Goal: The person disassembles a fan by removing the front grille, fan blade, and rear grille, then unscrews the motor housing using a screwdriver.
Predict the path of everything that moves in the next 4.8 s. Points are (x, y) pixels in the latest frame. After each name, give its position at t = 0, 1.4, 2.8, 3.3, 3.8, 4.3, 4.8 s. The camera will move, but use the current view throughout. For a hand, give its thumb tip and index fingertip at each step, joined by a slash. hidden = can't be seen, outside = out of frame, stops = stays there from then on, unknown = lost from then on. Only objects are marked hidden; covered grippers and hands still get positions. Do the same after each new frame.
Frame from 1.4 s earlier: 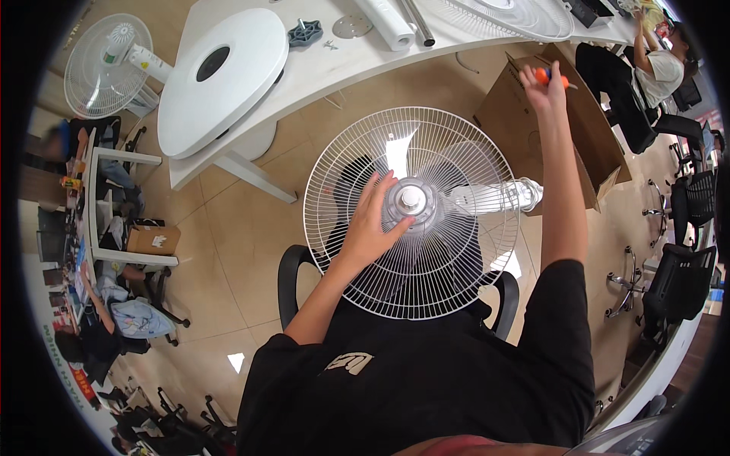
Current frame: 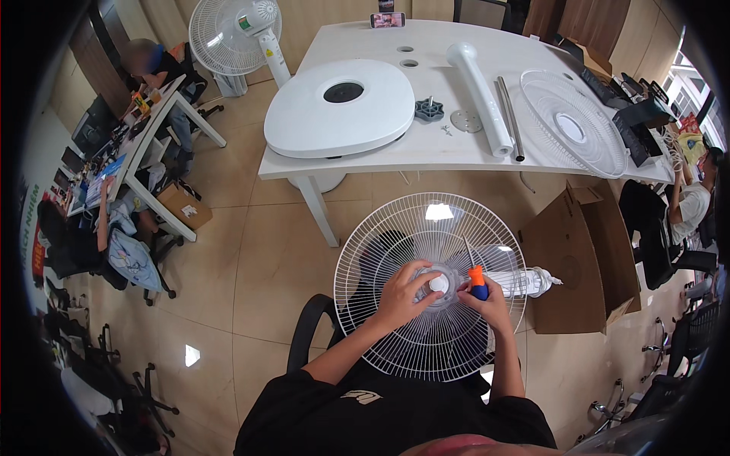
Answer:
orange and blue screwdriver: (476, 275) (443, 146) (447, 135) stops
left hand: (439, 294)/(437, 274) (446, 292)/(439, 274) (450, 314)/(434, 259) (451, 312)/(437, 261) (447, 309)/(436, 259) stops
right hand: (459, 294)/(466, 287) (457, 157)/(454, 141) (454, 302)/(466, 283) (456, 300)/(462, 286) (447, 294)/(452, 272) (441, 296)/(441, 277) (441, 292)/(441, 276)

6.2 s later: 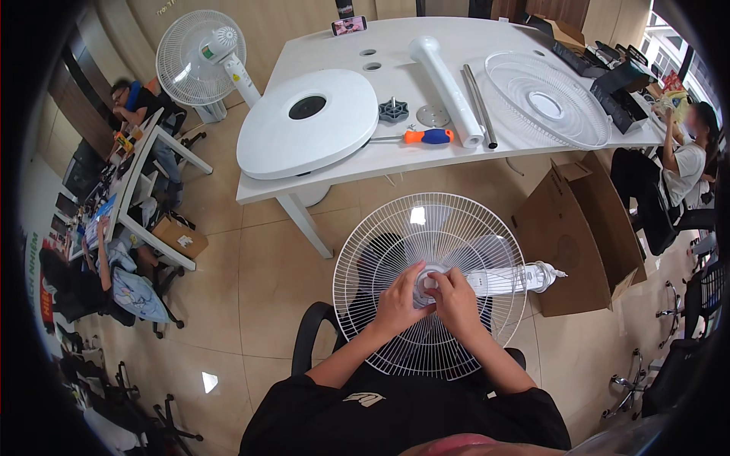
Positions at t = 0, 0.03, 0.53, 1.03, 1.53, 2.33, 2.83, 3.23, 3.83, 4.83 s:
white blade cap: (431, 283) (430, 282) (433, 282) (432, 282) (432, 281) (433, 282) (434, 281) (434, 282) hidden (414, 243)
left hand: (435, 306)/(422, 263) (435, 306)/(422, 264) (440, 306)/(424, 263) (439, 304)/(424, 265) (443, 306)/(423, 265) (441, 305)/(428, 278) stops
right hand: (429, 292)/(433, 276) (428, 292)/(435, 276) (433, 295)/(434, 276) (433, 295)/(443, 279) (445, 288)/(451, 273) (445, 289)/(448, 281) (451, 286)/(454, 276) (454, 286)/(457, 274) (447, 287)/(450, 278) (432, 297)/(433, 283)

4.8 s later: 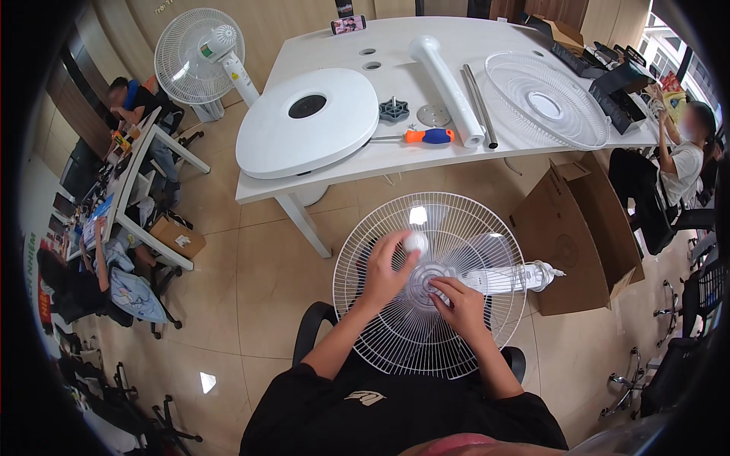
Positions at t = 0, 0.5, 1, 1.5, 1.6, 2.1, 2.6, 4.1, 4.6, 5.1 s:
white blade cap: (415, 243) (399, 155) (390, 146) stops
translucent fan blade: (430, 285) (432, 283) (436, 285) (432, 284) (432, 284) (433, 283) (428, 272) (306, 120) (308, 107) (308, 108)
left hand: (416, 253)/(408, 234) (402, 161)/(391, 146) (395, 177)/(384, 160) (423, 321)/(407, 277) (420, 321)/(406, 275) (416, 315)/(413, 271) (406, 311)/(402, 261) (325, 226)/(313, 211) (348, 243)/(339, 231) (369, 262)/(361, 245)
right hand: (433, 297)/(433, 283) (433, 296)/(434, 283) (435, 296)/(435, 283) (445, 309)/(457, 280) (448, 315)/(462, 279) (469, 295)/(476, 270) (520, 293)/(526, 270) (339, 167)/(341, 145) (323, 136)/(330, 125) (408, 203)/(397, 191)

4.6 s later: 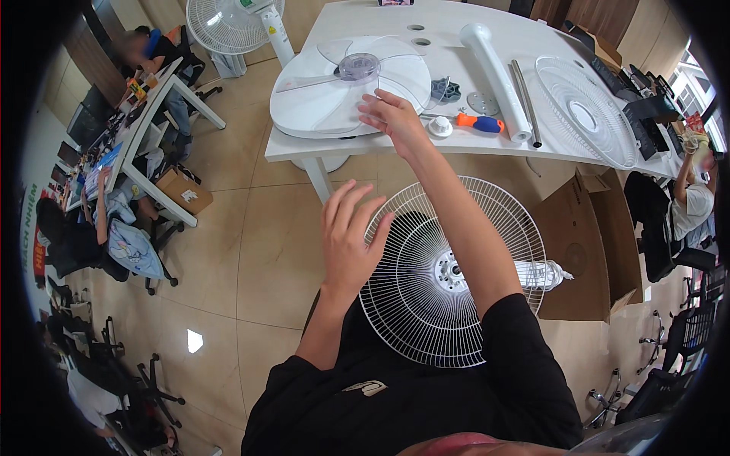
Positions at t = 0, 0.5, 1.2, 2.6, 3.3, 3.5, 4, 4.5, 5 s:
left hand: (388, 215)/(381, 201) (403, 237)/(396, 219) (443, 286)/(450, 257) (445, 288)/(443, 266) (445, 289)/(441, 266) (445, 288)/(443, 264) (445, 289)/(452, 262) (444, 287)/(444, 263) (450, 286)/(441, 265)
right hand: (370, 101)/(376, 92) (455, 183)/(443, 170) (454, 288)/(463, 264) (458, 287)/(464, 269) (459, 285)/(462, 268) (459, 286)/(463, 267) (461, 285)/(470, 266) (462, 281)/(469, 268) (465, 276)/(470, 268)

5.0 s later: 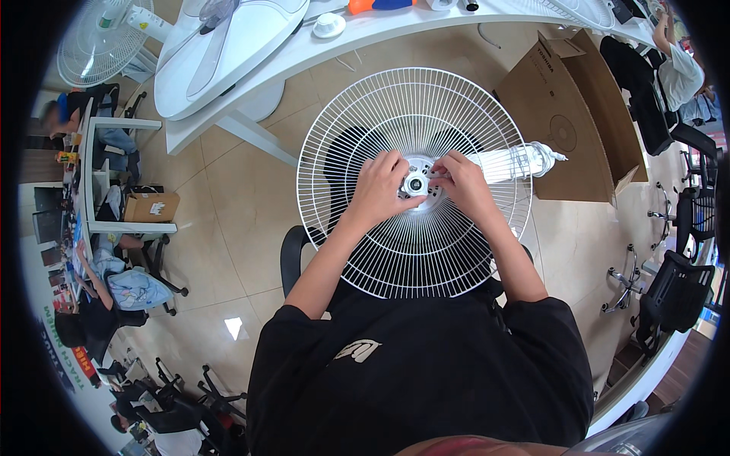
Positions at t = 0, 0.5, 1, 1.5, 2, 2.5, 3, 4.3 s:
left hand: (420, 198)/(401, 178) (423, 197)/(404, 167) (422, 196)/(405, 173) (420, 191)/(404, 168) (427, 190)/(410, 165) (443, 255)/(433, 233) (386, 421)/(427, 411) (348, 377)/(448, 398)
right hand: (434, 181)/(438, 171) (436, 179)/(438, 170) (435, 187)/(434, 174) (436, 188)/(433, 174) (437, 175)/(435, 165) (423, 191)/(430, 169) (417, 197)/(428, 167) (410, 194)/(420, 167)

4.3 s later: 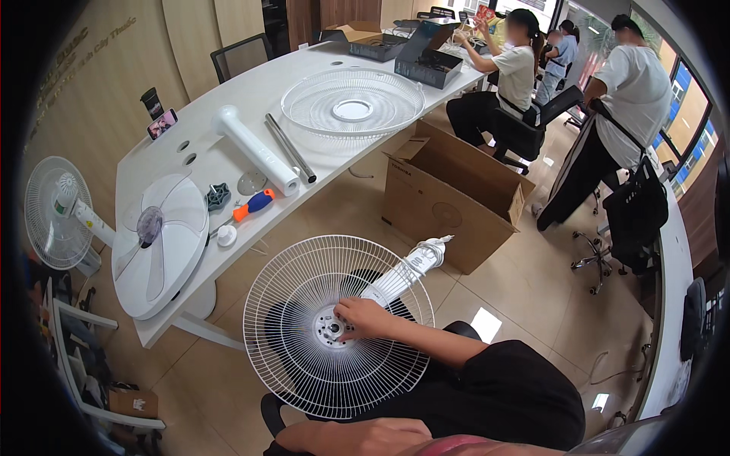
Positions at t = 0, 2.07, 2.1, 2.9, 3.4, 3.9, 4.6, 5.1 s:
left hand: outside/(365, 436) (347, 335)/(331, 313) (348, 335)/(333, 315) (348, 339)/(328, 318) (347, 343)/(328, 324) (347, 350)/(324, 337) (351, 345)/(323, 315) (344, 343)/(329, 316)
right hand: (343, 339)/(339, 315) (353, 323)/(336, 306) (354, 322)/(337, 306) (354, 334)/(334, 310) (356, 325)/(329, 300) (354, 344)/(329, 303) (355, 343)/(331, 305) (352, 339)/(335, 312)

